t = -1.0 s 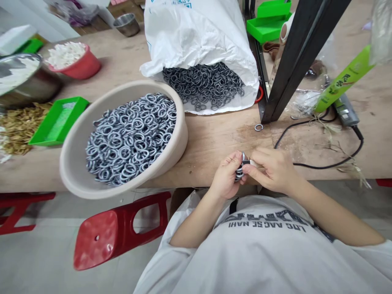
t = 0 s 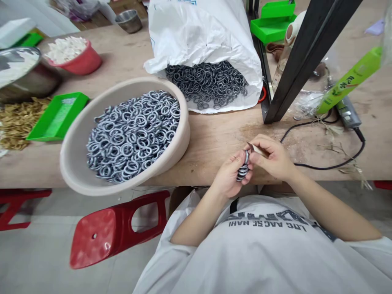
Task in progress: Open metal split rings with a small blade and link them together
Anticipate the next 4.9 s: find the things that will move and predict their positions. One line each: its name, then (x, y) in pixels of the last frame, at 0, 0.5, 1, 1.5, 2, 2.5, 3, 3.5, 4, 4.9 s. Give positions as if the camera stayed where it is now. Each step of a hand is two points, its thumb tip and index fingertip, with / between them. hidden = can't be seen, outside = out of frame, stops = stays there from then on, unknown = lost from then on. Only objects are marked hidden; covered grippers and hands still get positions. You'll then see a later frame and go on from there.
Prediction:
small blade with pale handle: (258, 150) (248, 161) (256, 140) (255, 148) (256, 147) (267, 137) (255, 137) (266, 146) (249, 159) (247, 146)
handful of loose metal rings: hidden hidden hidden hidden (229, 121) (227, 130) stops
bunch of metal rings: hidden hidden hidden hidden hidden hidden hidden (245, 150) (240, 156) (223, 160)
left hand: (246, 151)/(249, 162) (243, 148)/(245, 160) (141, 134)/(119, 112) (230, 77)/(217, 71) (243, 119)/(240, 110) (244, 131)/(249, 136) (238, 138)/(241, 139) (244, 147)/(248, 152) (236, 144)/(240, 162) (220, 149)/(225, 152)
right hand: (245, 155)/(245, 152) (245, 167)/(256, 169) (256, 142)/(266, 153) (252, 151)/(256, 156) (254, 150)/(257, 155) (257, 137)/(255, 133) (247, 139)/(249, 143) (252, 147)/(250, 141) (244, 161)/(251, 166) (248, 148)/(247, 145)

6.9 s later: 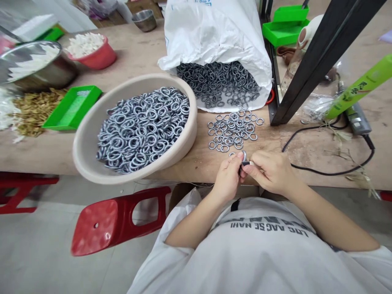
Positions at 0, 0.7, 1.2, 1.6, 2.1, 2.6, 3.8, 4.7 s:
small blade with pale handle: (247, 163) (259, 136) (251, 157) (246, 165) (252, 138) (253, 140) (260, 155) (261, 138)
bunch of metal rings: (243, 162) (228, 161) (240, 164) (241, 165) (237, 170) (232, 165) (246, 169) (238, 168)
left hand: (242, 152)/(243, 167) (231, 153)/(236, 153) (236, 152)/(242, 166) (236, 150)/(241, 168) (234, 160)/(239, 178) (230, 147)/(237, 152) (248, 153)/(249, 166) (241, 155)/(245, 165)
right hand: (245, 168)/(256, 173) (251, 139)/(254, 143) (241, 159)/(241, 154) (243, 170)/(255, 176) (247, 143)/(251, 149) (241, 143)/(245, 146) (246, 161)/(247, 154) (257, 140)/(262, 137)

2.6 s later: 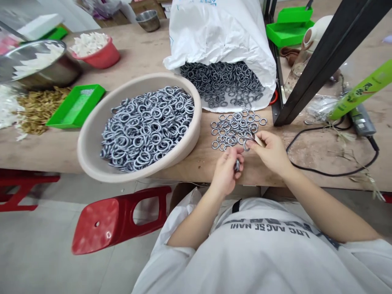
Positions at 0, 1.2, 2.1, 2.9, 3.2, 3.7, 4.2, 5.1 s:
small blade with pale handle: (258, 140) (265, 155) (265, 138) (261, 146) (255, 164) (244, 140) (267, 154) (251, 167)
bunch of metal rings: (236, 165) (251, 168) (243, 167) (249, 165) (249, 166) (230, 165) (250, 176) (245, 168)
left hand: (235, 147)/(242, 152) (254, 153)/(253, 166) (247, 155)/(250, 165) (251, 152)/(251, 165) (251, 154)/(250, 167) (233, 152)/(238, 152) (258, 159)/(258, 170) (246, 153)/(246, 163)
right hand: (245, 143)/(249, 146) (252, 161)/(252, 154) (261, 140)/(266, 138) (257, 153)/(254, 157) (254, 168)/(264, 174) (245, 143)/(246, 143) (258, 156)/(255, 159) (247, 173)/(259, 175)

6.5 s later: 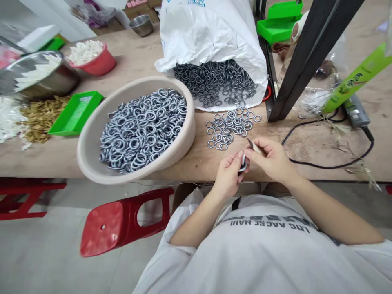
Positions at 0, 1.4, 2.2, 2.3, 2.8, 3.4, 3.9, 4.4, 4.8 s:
small blade with pale handle: (255, 147) (232, 135) (262, 144) (260, 147) (254, 157) (246, 137) (253, 145) (289, 135) (294, 137)
bunch of metal rings: (243, 165) (203, 162) (251, 158) (251, 161) (248, 162) (227, 167) (238, 155) (245, 144) (255, 142)
single metal split ring: hidden hidden hidden hidden hidden hidden (240, 148) (274, 131) (280, 133)
left hand: (244, 151)/(247, 162) (203, 150)/(205, 158) (254, 150)/(254, 154) (253, 150)/(254, 156) (252, 153)/(252, 158) (231, 161)/(232, 166) (237, 145)/(241, 149) (250, 138)/(249, 147) (252, 141)/(250, 141)
right hand: (245, 152)/(247, 153) (230, 138)/(233, 136) (253, 143)/(253, 153) (251, 146)/(253, 152) (253, 161)/(261, 166) (240, 138)/(246, 141) (245, 144)/(244, 146) (280, 132)/(277, 135) (287, 134)/(284, 137)

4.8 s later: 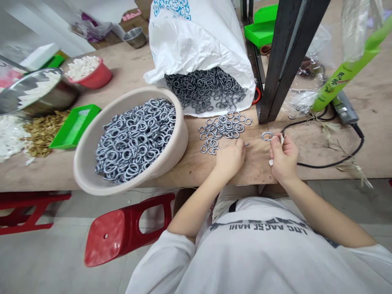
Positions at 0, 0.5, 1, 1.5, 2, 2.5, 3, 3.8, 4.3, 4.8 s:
small blade with pale handle: (281, 140) (276, 142) (256, 162) (243, 162) (248, 140) (242, 141) (240, 150) (238, 149) (238, 132) (248, 158)
single metal split ring: (267, 136) (260, 139) (239, 157) (234, 163) (235, 173) (218, 157) hidden hidden hidden hidden
bunch of metal rings: hidden hidden hidden hidden hidden hidden (234, 162) (234, 174) (212, 166) (238, 158)
left hand: (242, 145)/(240, 144) (155, 119)/(148, 126) (237, 152)/(243, 162) (232, 151)/(235, 169) (230, 159)/(235, 177) (217, 152)/(224, 150) (232, 154)/(235, 168) (229, 161)/(232, 182) (215, 155)/(220, 157) (237, 155)/(238, 162)
right hand: (273, 137)/(272, 139) (267, 141)/(266, 142) (245, 161)/(247, 157) (240, 165)/(245, 170) (244, 145)/(252, 156) (232, 145)/(237, 150) (230, 157)/(232, 157) (237, 153)/(249, 163) (231, 137)/(235, 138) (236, 165)/(236, 154)

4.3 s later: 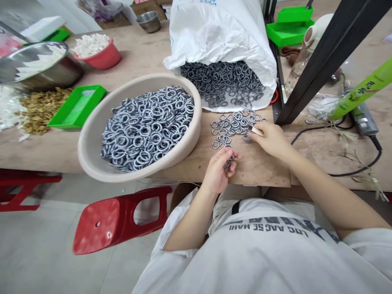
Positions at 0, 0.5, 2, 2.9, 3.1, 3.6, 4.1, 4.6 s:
small blade with pale handle: (256, 131) (270, 158) (248, 139) (260, 162) (258, 164) (258, 127) (267, 155) (259, 165)
bunch of metal rings: (229, 163) (260, 157) (234, 163) (252, 163) (254, 163) (243, 164) (255, 159) (255, 166)
left hand: (235, 151)/(237, 154) (260, 154)/(257, 161) (238, 149)/(237, 156) (255, 152)/(253, 165) (256, 153)/(253, 167) (247, 157)/(249, 155) (257, 152)/(254, 161) (256, 154)/(253, 167)
right hand: (249, 135)/(251, 136) (257, 164)/(257, 152) (247, 143)/(248, 139) (260, 164)/(260, 167) (260, 169)/(267, 177) (256, 132)/(260, 125) (257, 157)/(260, 155) (261, 170)/(269, 178)

